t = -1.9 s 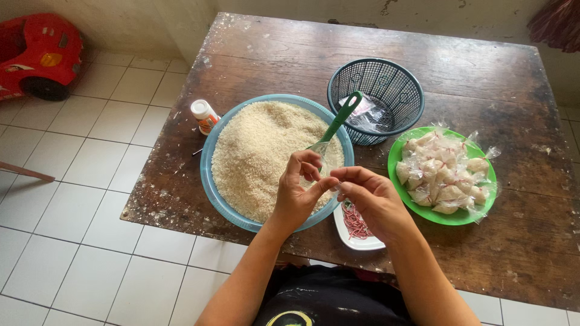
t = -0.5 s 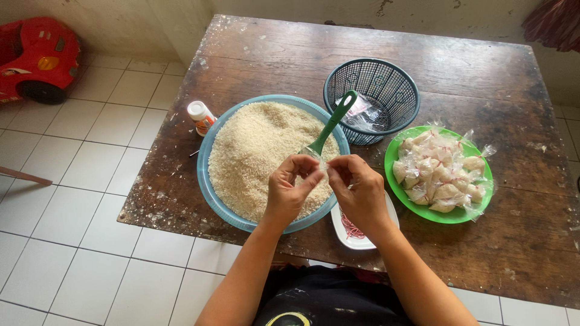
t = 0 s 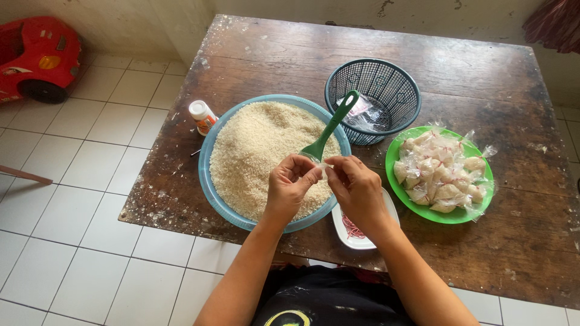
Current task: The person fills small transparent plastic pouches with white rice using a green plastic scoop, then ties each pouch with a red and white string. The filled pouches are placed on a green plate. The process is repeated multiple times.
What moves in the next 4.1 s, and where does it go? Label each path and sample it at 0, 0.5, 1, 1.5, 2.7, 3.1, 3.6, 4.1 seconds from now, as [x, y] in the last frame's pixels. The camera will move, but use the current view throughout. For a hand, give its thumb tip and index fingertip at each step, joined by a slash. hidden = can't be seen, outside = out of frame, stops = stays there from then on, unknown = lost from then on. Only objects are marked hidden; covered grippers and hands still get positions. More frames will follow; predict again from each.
small transparent plastic pouch: [322, 168] [316, 161] [323, 168] [321, 168] [310, 163] [311, 166] [307, 162] [289, 153]
left hand: [320, 171]/[316, 167] [319, 172]/[314, 172] [325, 174]/[321, 167] [320, 171]/[318, 169] [295, 157]/[292, 139] [304, 161]/[313, 158] [300, 160]/[307, 154] [277, 154]/[285, 148]
right hand: [329, 172]/[329, 162] [323, 175]/[323, 168] [327, 169]/[328, 159] [323, 170]/[326, 164] [322, 163]/[315, 150] [318, 165]/[315, 158] [325, 169]/[323, 157] [320, 131]/[323, 118]

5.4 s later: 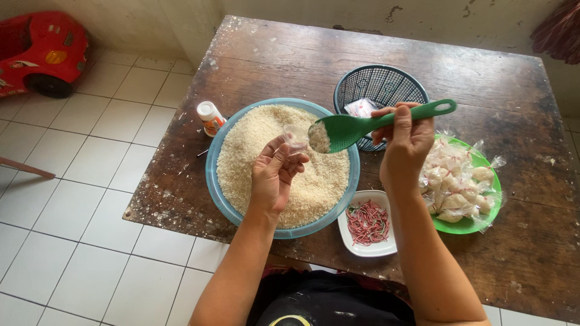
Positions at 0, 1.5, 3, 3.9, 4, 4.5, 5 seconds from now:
green plastic scoop: [375, 123] [354, 137] [377, 104] [340, 139] [342, 138] [351, 139] [383, 107]
right hand: [404, 107]/[399, 108] [355, 123]/[354, 125] [405, 89]/[399, 86] [345, 131]/[342, 128] [344, 134]/[343, 129] [361, 125]/[358, 125] [414, 88]/[408, 87]

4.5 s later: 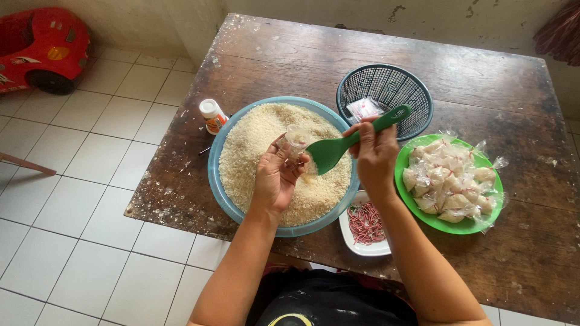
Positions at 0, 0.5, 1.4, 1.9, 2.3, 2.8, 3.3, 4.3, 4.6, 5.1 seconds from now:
green plastic scoop: [353, 139] [387, 106] [361, 129] [349, 140] [365, 129] [378, 95] [373, 104] [377, 104] [373, 95] [337, 135]
right hand: [364, 125]/[361, 125] [418, 88]/[412, 87] [366, 114]/[366, 114] [355, 125]/[351, 125] [385, 109]/[381, 110] [402, 76]/[397, 75] [381, 94]/[378, 89] [403, 82]/[397, 82] [394, 79]/[388, 80] [341, 116]/[340, 118]

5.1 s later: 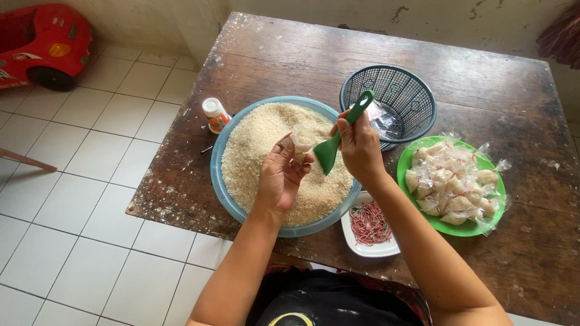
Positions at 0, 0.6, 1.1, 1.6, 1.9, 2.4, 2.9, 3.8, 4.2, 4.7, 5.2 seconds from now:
small transparent plastic pouch: [303, 141] [306, 146] [307, 149] [315, 143] [314, 146] [312, 151] [312, 149] [315, 148] [315, 148] [313, 150] [315, 154]
left hand: [288, 142]/[297, 135] [292, 144]/[301, 135] [290, 142]/[302, 136] [311, 153]/[311, 136] [310, 152]/[313, 140] [314, 157]/[314, 145] stops
right hand: [344, 115]/[343, 117] [314, 149]/[316, 143] [312, 128]/[313, 124] [322, 121]/[325, 127] [316, 148]/[320, 136] [320, 143]/[324, 134] [320, 143]/[321, 134] [324, 120]/[327, 110] [316, 141]/[315, 115] [316, 124]/[312, 121] [313, 140]/[314, 136]

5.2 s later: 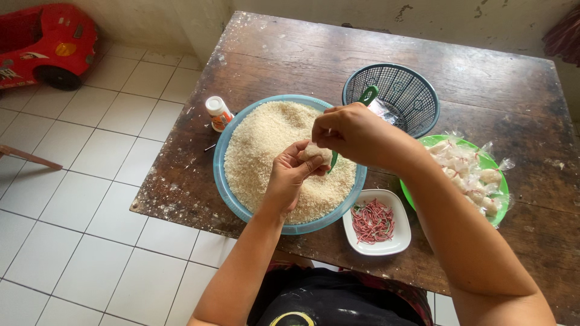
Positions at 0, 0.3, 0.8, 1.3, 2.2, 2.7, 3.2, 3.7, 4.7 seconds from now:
small transparent plastic pouch: [317, 153] [318, 156] [321, 164] [325, 154] [333, 155] [342, 159] [353, 159] [347, 170] [356, 188]
left hand: [320, 158]/[320, 144] [330, 162]/[323, 137] [324, 152]/[326, 150] [324, 148]/[325, 145] [323, 148]/[325, 146] [331, 153]/[334, 151] [335, 159]/[342, 156] [338, 163]/[341, 161] [352, 182]/[356, 175]
right hand: [316, 139]/[317, 135] [319, 145]/[320, 142] [322, 146]/[318, 140] [319, 167]/[330, 142] [340, 175]/[345, 141] [352, 157]/[344, 138] [362, 144]/[346, 162] [385, 212]/[390, 209] [386, 201]/[383, 203]

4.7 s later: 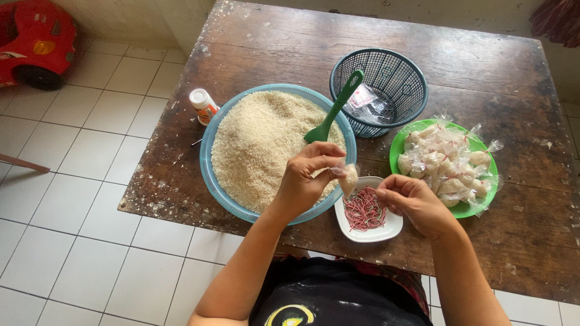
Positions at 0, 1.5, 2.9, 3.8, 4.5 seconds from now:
small transparent plastic pouch: [346, 178] [364, 204] [348, 196] [338, 175] [337, 180]
red and white string: [372, 190] hidden [349, 182] [337, 161] [337, 166]
left hand: [342, 173]/[345, 166] [353, 199]/[358, 193] [343, 184]/[347, 178] [337, 166]/[336, 162] [334, 169]/[332, 165]
right hand: [378, 190]/[375, 193] [364, 186]/[355, 183] [363, 188]/[353, 172] [347, 166]/[349, 162] [340, 173]/[344, 169]

